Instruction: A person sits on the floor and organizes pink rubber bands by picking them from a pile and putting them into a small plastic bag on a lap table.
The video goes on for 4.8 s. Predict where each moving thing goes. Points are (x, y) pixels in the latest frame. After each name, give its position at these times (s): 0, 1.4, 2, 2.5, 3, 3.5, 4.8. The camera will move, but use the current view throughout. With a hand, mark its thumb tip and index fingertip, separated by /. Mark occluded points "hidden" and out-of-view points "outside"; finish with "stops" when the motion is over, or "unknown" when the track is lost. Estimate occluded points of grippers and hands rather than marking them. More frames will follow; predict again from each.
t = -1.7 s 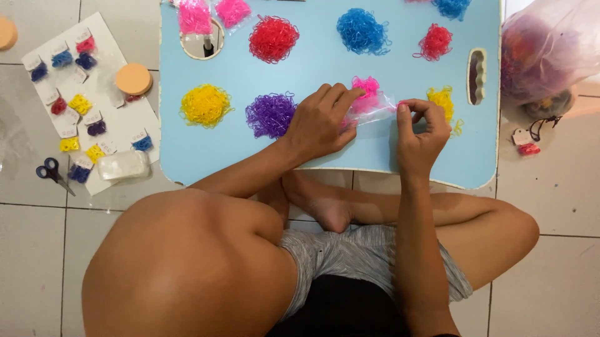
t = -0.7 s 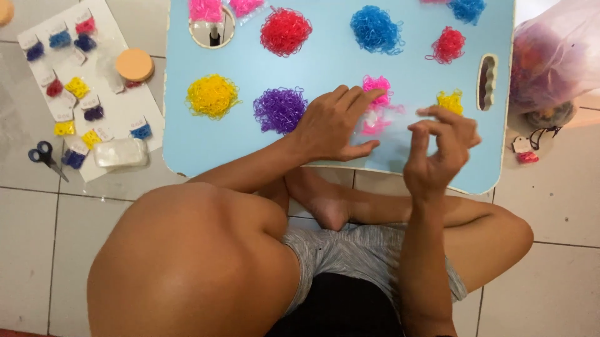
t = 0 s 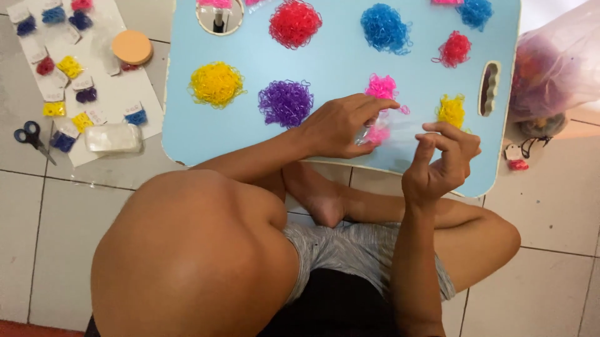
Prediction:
small clear plastic bag of pink rubber bands: (389, 134) (400, 135) (411, 139) (411, 138) (410, 139) (402, 142) (374, 104)
left hand: (377, 144)/(396, 103) (387, 136)/(407, 108) (386, 130)/(400, 128) (387, 129)/(398, 135) (388, 135)/(401, 139) (388, 136)/(393, 143) (380, 111)/(390, 73)
right hand: (422, 138)/(413, 139) (401, 148)/(385, 122) (408, 151)/(395, 125) (408, 152)/(389, 139) (408, 153)/(395, 125) (419, 146)/(408, 151) (408, 123)/(421, 108)

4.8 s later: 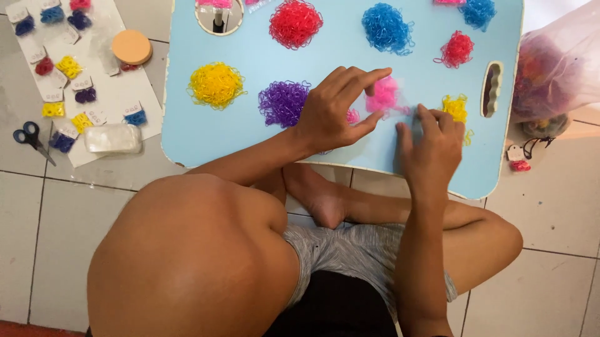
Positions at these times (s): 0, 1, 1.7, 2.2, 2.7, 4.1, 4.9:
small clear plastic bag of pink rubber bands: (373, 103) (377, 124) (386, 135) (385, 137) (381, 137) (410, 132) (406, 140)
pinch of pink rubber bands: (406, 110) (403, 119) (425, 122) (414, 136) (403, 131) hidden hidden
left hand: (379, 110)/(389, 72) (377, 125)/(392, 94) (387, 119)/(381, 122) (381, 112)/(381, 120) (384, 116)/(385, 121) (387, 134)/(403, 107) (385, 143)/(397, 132)
right hand: (407, 122)/(421, 107) (411, 119)/(411, 120) (432, 123)/(430, 123) (419, 136)/(420, 136) (415, 126)/(414, 128) (448, 134)/(435, 133) (408, 158)/(395, 152)

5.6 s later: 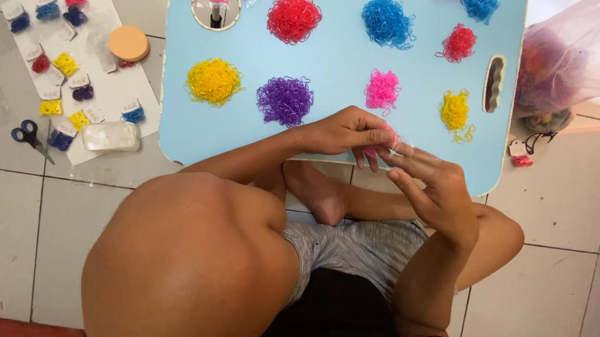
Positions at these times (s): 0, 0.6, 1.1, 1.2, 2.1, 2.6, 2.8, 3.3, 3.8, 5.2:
small clear plastic bag of pink rubber bands: (397, 148) (402, 144) (395, 135) (398, 136) (332, 49) (356, 70) (358, 71) (365, 80) (372, 115) (369, 146)
pinch of pink rubber bands: hidden hidden hidden hidden hidden hidden hidden (396, 106) (427, 113) hidden
left hand: (386, 130)/(394, 145) (388, 130)/(388, 147) (388, 147)/(404, 106) (389, 175)/(414, 104) (347, 59)/(337, 14) (366, 85)/(364, 44) (368, 85)/(365, 45) (369, 92)/(372, 55) (379, 118)/(381, 91) (365, 169)/(391, 140)
right hand: (392, 168)/(383, 155) (410, 165)/(411, 158) (393, 156)/(385, 155) (393, 151)/(387, 151) (303, 144)/(297, 130) (382, 118)/(406, 98) (371, 112)/(397, 95) (398, 111)/(400, 107) (427, 117)/(426, 118) (362, 164)/(357, 144)

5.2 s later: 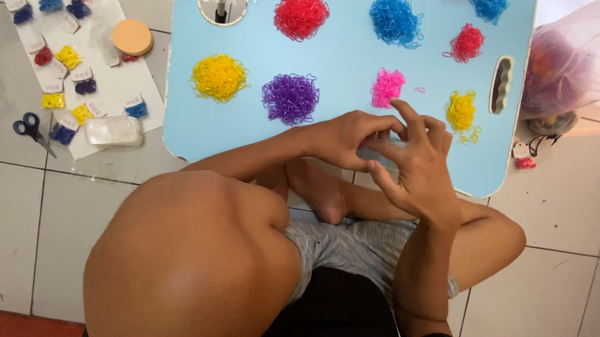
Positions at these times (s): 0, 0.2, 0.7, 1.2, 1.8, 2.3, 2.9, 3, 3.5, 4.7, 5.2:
small clear plastic bag of pink rubber bands: (377, 148) (379, 146) (425, 127) (383, 138) (379, 140) (390, 115) (381, 93) (379, 94) (380, 95) (384, 115) (388, 118)
pinch of pink rubber bands: hidden hidden hidden hidden hidden hidden hidden hidden hidden (416, 104) (431, 118)
left hand: (371, 171)/(398, 142) (372, 169)/(395, 147) (381, 151)/(401, 103) (387, 156)/(411, 111) (376, 165)/(400, 135) (379, 136)/(393, 109) (382, 117)/(387, 83) (383, 117)/(387, 85) (384, 118)/(383, 82) (375, 123)/(391, 93) (376, 124)/(388, 96)
right hand: (369, 165)/(365, 145) (378, 158)/(364, 150) (458, 139)/(446, 133) (399, 145)/(390, 128) (367, 157)/(366, 137) (462, 132)/(455, 117) (407, 103)/(414, 91) (405, 105)/(409, 98) (411, 87)/(407, 82) (417, 105)/(423, 97) (426, 117)/(431, 115)

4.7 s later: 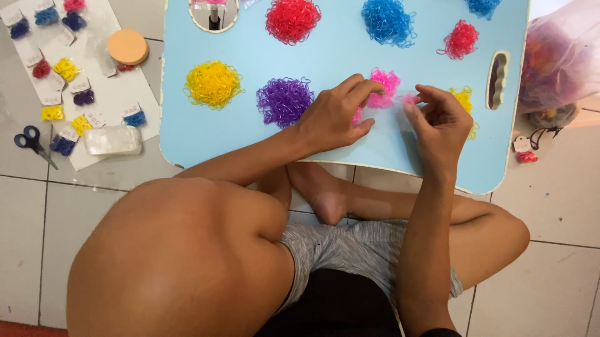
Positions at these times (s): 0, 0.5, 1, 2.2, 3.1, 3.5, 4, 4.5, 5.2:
small clear plastic bag of pink rubber bands: (377, 112) (381, 115) (379, 120) (379, 127) (404, 130) (401, 132) (397, 121) (405, 129) (400, 127)
pinch of pink rubber bands: (411, 100) (426, 113) (404, 119) hidden hidden hidden hidden hidden hidden
left hand: (369, 121)/(383, 90) (370, 121)/(380, 93) (370, 123)/(377, 96) (383, 135)/(393, 107) (387, 121)/(398, 113) (387, 118)/(401, 117) (386, 114)/(402, 112) (387, 127)/(400, 120) (387, 112)/(396, 115)
right hand: (412, 101)/(418, 93) (420, 113)/(425, 110) (405, 121)/(412, 115) (367, 141)/(367, 115) (403, 142)/(392, 112) (399, 146)/(389, 125) (420, 125)/(421, 119) (404, 142)/(398, 118) (424, 133)/(406, 127)

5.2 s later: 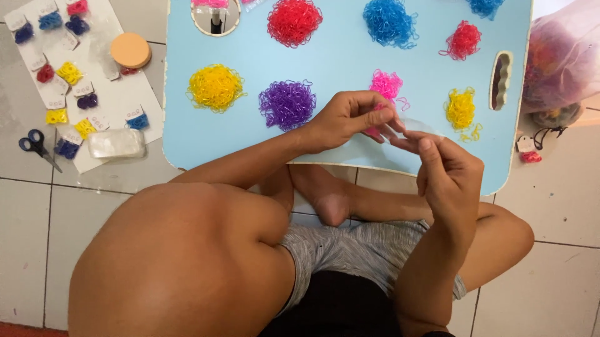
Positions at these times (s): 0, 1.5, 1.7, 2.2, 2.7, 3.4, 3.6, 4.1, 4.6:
small clear plastic bag of pink rubber bands: (401, 131) (397, 143) (397, 144) (382, 141) (380, 95) (379, 93) (379, 96) stops
left hand: (388, 116)/(398, 119) (385, 138)/(394, 125) (385, 140)/(395, 127) (387, 146)/(406, 112) (374, 102)/(382, 60) (373, 101)/(381, 60) (373, 103)/(384, 66) stops
right hand: (426, 138)/(407, 131) (428, 148)/(422, 143) (426, 148)/(419, 145) (403, 144)/(401, 129) (399, 126)/(417, 100) (401, 110)/(403, 107) (407, 114)/(412, 111) (400, 116)/(405, 104) (399, 119)/(402, 117)

